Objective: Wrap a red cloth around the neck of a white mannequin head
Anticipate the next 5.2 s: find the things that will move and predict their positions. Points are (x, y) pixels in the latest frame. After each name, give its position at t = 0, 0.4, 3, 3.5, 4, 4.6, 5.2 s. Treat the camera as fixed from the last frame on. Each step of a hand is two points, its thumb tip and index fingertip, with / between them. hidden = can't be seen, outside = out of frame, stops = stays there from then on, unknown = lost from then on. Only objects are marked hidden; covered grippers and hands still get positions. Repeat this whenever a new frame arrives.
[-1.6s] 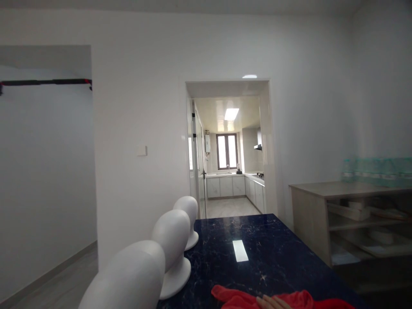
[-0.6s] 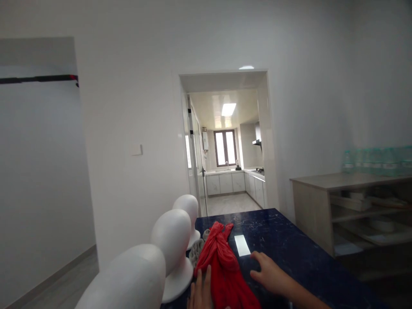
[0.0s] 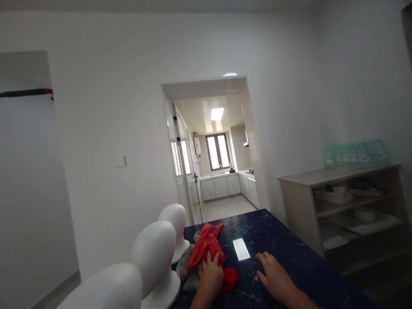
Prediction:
white mannequin head: (106, 290) (106, 290) (106, 290) (148, 276) (223, 251) (226, 255) (226, 257)
deep red cloth: (227, 278) (196, 291) stops
left hand: (217, 269)/(218, 255) (211, 283)/(212, 261) unknown
right hand: (262, 273)/(255, 261) (261, 275)/(254, 263) (260, 274)/(254, 264) (254, 271)/(250, 264) (241, 281)/(240, 250) (241, 278)/(247, 246) (243, 282)/(249, 245)

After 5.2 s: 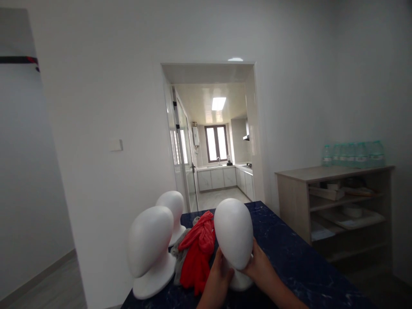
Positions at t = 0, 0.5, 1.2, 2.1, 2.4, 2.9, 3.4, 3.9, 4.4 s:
light red scarf: (202, 235) (202, 235) (203, 230) (182, 212) (157, 169) (118, 185) (172, 214) (166, 201) (195, 212)
left hand: (235, 268)/(226, 242) (229, 281)/(227, 245) (208, 251)/(207, 245) (177, 148)/(179, 149) (164, 146)/(176, 151) (26, 180)/(52, 169) outside/(158, 246) (180, 192)/(195, 173) (201, 143)/(210, 118)
right hand: (237, 264)/(244, 232) (242, 268)/(242, 238) (262, 264)/(249, 240) (260, 254)/(251, 234) (239, 231)/(247, 204) (198, 234)/(197, 231) (197, 195)/(199, 200) (193, 263)/(192, 251) (201, 251)/(184, 266)

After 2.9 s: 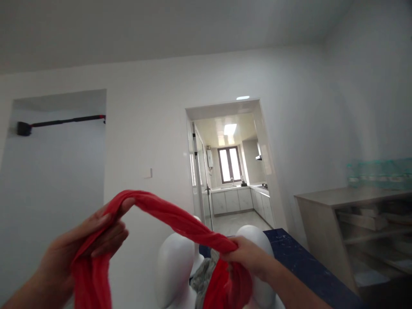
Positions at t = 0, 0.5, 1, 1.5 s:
light red scarf: (171, 215) (216, 237) (212, 227) (227, 237)
left hand: (120, 210)/(131, 202) outside/(186, 272) (209, 219)/(219, 202) (224, 178)/(229, 158)
right hand: (222, 261)/(221, 257) (222, 222)/(223, 226) (222, 288)/(219, 277) (229, 275)/(214, 290)

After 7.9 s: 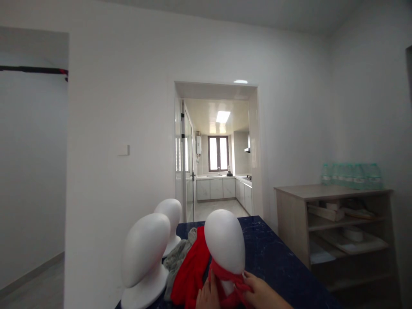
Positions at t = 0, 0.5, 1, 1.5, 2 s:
light red scarf: (230, 282) (232, 286) (231, 289) (236, 275) (240, 279)
left hand: (218, 303)/(212, 273) outside/(215, 262) (231, 298)/(216, 258) (227, 303)/(209, 257) (229, 304)/(212, 259)
right hand: (240, 293)/(237, 297) (253, 303)/outside (250, 306)/outside (277, 274)/(274, 279) (270, 267)/(259, 247)

